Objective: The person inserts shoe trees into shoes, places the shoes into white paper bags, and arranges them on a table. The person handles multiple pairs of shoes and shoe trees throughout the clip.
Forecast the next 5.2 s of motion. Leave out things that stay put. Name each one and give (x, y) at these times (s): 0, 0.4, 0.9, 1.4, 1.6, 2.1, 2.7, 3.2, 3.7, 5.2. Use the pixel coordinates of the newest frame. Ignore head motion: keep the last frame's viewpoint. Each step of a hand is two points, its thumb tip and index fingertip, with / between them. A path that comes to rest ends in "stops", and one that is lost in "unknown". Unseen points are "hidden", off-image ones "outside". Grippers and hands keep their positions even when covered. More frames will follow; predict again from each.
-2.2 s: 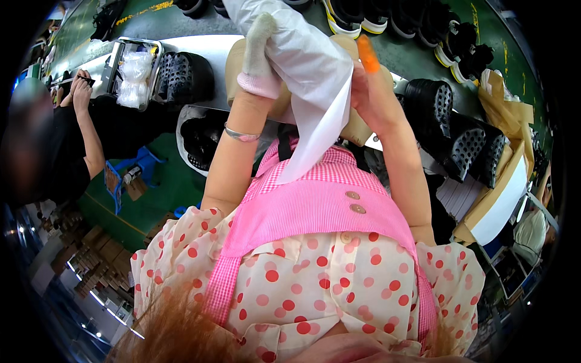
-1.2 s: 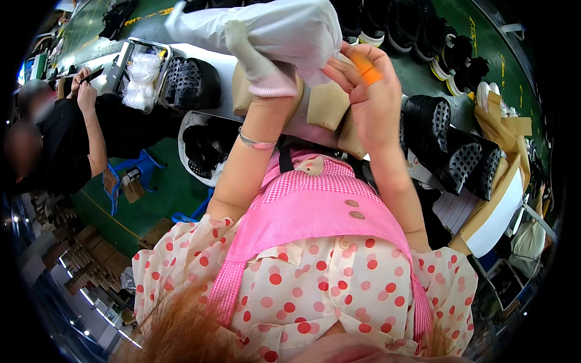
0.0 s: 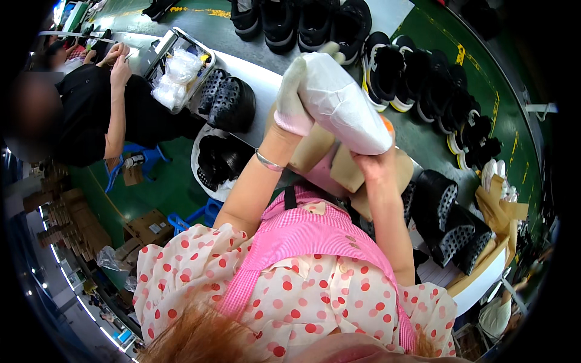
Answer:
shoe tree wrapped in white paper: (340, 102) (288, 55) (287, 25) (274, 8) (271, 11) (270, 12) hidden hidden hidden hidden
black sneaker: (280, 23) (280, 23) (276, 21) (283, 32) (284, 34) (280, 34) (273, 24) (272, 18) (270, 9) hidden
black sneaker with red heel: (316, 23) (316, 23) (316, 23) (316, 23) (316, 23) (316, 23) (316, 23) (316, 23) (316, 23) (356, 30)
black sneaker with red heel: (350, 29) (350, 29) (350, 29) (350, 29) (350, 29) (350, 29) (350, 29) (350, 29) (350, 29) (387, 54)
black sneaker with white and yellow sole: (409, 74) (409, 74) (409, 74) (409, 74) (409, 74) (409, 74) (409, 74) (409, 74) (409, 74) (434, 95)
left hand: (300, 56)/(332, 49) (252, 19)/(283, 27) (264, 15)/(254, 14) (264, 14)/(261, 8) (259, 16)/(254, 9) (272, 21)/(257, 20) outside/(265, 1) (249, 1)/outside (246, 1)/outside (373, 62)/(367, 59)
right hand: (381, 116)/(369, 109) (297, 80)/(320, 62) (290, 24)/(309, 30) (268, 17)/(281, 9) (265, 20)/(276, 13) (278, 10)/(282, 5) (272, 18)/(272, 15) (275, 34)/(269, 26) (271, 29)/(269, 23) (433, 113)/(442, 108)

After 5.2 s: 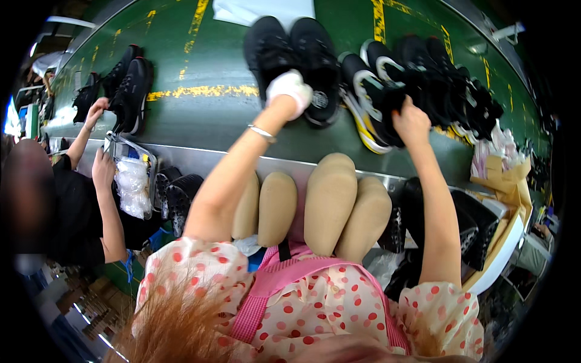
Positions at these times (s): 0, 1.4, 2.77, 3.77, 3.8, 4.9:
black sneaker with red heel: (271, 59) (298, 98) (292, 91) (268, 10) (272, 2) (266, 10)
black sneaker with red heel: (316, 68) (340, 86) (340, 86) (299, 15) (305, 8) (308, 29)
left hand: (303, 88)/(296, 86) (282, 58)/(281, 56) (283, 64)/(274, 56) outside outside (344, 95)/(317, 62)
right hand: (395, 110)/(404, 99) (302, 65)/(301, 54) (301, 59)/(297, 51) (402, 199)/(399, 190) (403, 200)/(400, 191) (422, 136)/(421, 128)

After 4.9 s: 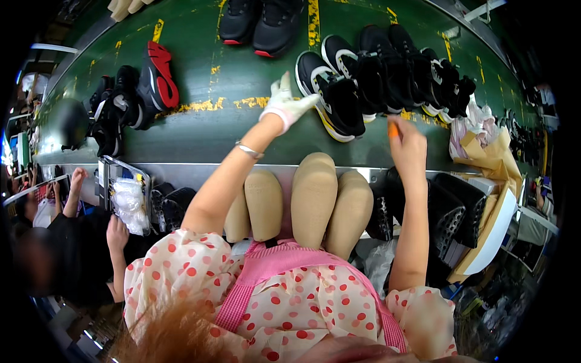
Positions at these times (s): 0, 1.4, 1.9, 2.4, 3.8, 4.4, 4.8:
black sneaker with white and yellow sole: (330, 96) (310, 106) (307, 108) (319, 105) (271, 98) stops
black sneaker with white and yellow sole: (354, 74) (355, 100) (356, 101) (313, 82) stops
black perforated plastic shoe tree: hidden hidden hidden hidden (162, 202) (154, 204) (148, 209)
left hand: (315, 98)/(288, 69) (310, 62)/(308, 62) (303, 65)/(300, 63) (323, 96)/(305, 91) (177, 220)/(156, 210) (176, 219)/(158, 205) (172, 226)/(156, 213)
right hand: (393, 128)/(391, 120) (357, 64)/(354, 76) (360, 66)/(355, 77) (428, 199)/(429, 188) (408, 228)/(425, 215) (409, 219)/(416, 206) (366, 227)/(363, 215)

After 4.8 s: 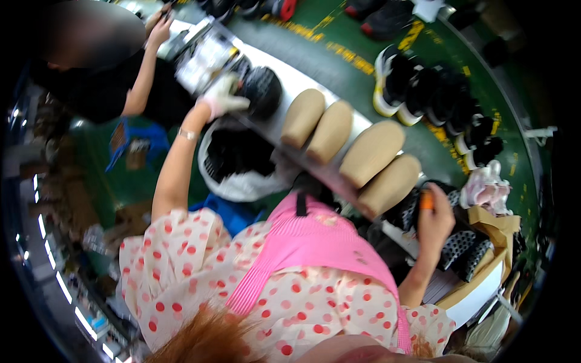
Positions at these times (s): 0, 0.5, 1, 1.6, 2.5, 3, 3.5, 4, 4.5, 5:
black sneaker with white and yellow sole: (392, 80) (392, 80) (392, 80) (392, 80) (392, 80) (384, 67) (380, 65) (380, 61) (352, 58) (352, 58)
black perforated plastic shoe tree: (236, 73) (239, 76) (226, 67) outside (379, 130) (396, 86) (390, 64) hidden hidden hidden
left hand: (244, 104)/(238, 83) (235, 103)/(242, 85) (226, 93)/(230, 76) (362, 0)/outside (382, 122)/(388, 113) (383, 102)/(384, 85) (380, 100)/(377, 100) (382, 94)/(380, 94) (279, 86)/(280, 72) (246, 117)/(257, 98)
right hand: (428, 199)/(433, 187) (362, 162)/(363, 147) (373, 181)/(376, 168) (399, 214)/(404, 204) (392, 166)/(400, 149) (404, 91)/(413, 96) (383, 75)/(385, 75) (383, 69)/(384, 69) (387, 154)/(381, 140) (381, 203)/(381, 191)

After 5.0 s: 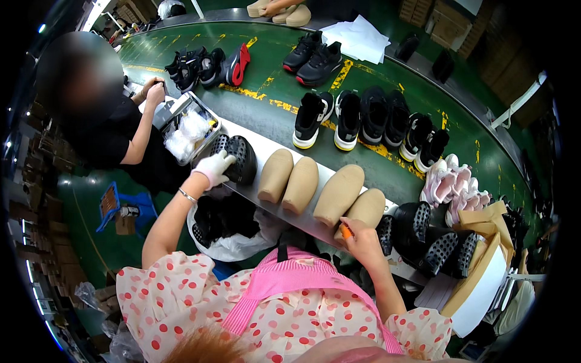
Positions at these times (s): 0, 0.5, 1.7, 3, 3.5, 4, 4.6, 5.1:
black sneaker with white and yellow sole: (347, 119) (347, 119) (347, 119) (339, 110) (334, 107) (330, 103) (329, 94) (310, 98)
black perforated plastic shoe tree: (237, 158) (248, 156) (206, 150) (343, 132) (333, 122) hidden hidden hidden
black sneaker with white tag: (373, 114) (373, 114) (373, 114) (373, 114) (373, 114) (373, 114) (373, 114) (349, 124)
left hand: (225, 178)/(233, 162) (238, 177)/(247, 161) (207, 173)/(202, 156) (334, 105)/(337, 116) (333, 133)/(331, 123) (328, 136)/(332, 131) (325, 126)/(320, 121) (355, 111)/(359, 100)
right hand: (347, 231)/(345, 221) (343, 231)/(337, 220) (253, 159)/(251, 161) (340, 138)/(351, 136) (335, 113)/(347, 113) (329, 114)/(330, 113) (325, 104)/(326, 103) (350, 135)/(356, 136)

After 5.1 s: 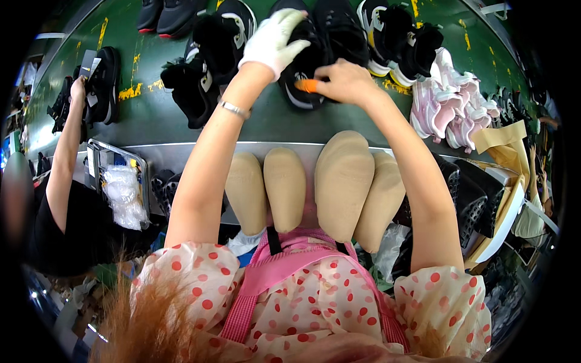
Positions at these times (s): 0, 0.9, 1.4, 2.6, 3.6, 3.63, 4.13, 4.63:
black sneaker with white tag: (300, 59) (300, 78) (297, 78) (298, 91) (294, 92) stops
left hand: (304, 42)/(304, 19) (282, 29)/(286, 29) (277, 31)/(282, 27) (286, 43)/(290, 44) (278, 39)/(278, 32) (278, 39)/(278, 33) (273, 31)/(279, 39) (270, 30)/(274, 37)
right hand: (311, 84)/(319, 75) (307, 32)/(309, 34) (304, 32)/(306, 33) (292, 35)/(290, 36) (290, 33)/(287, 34) stops

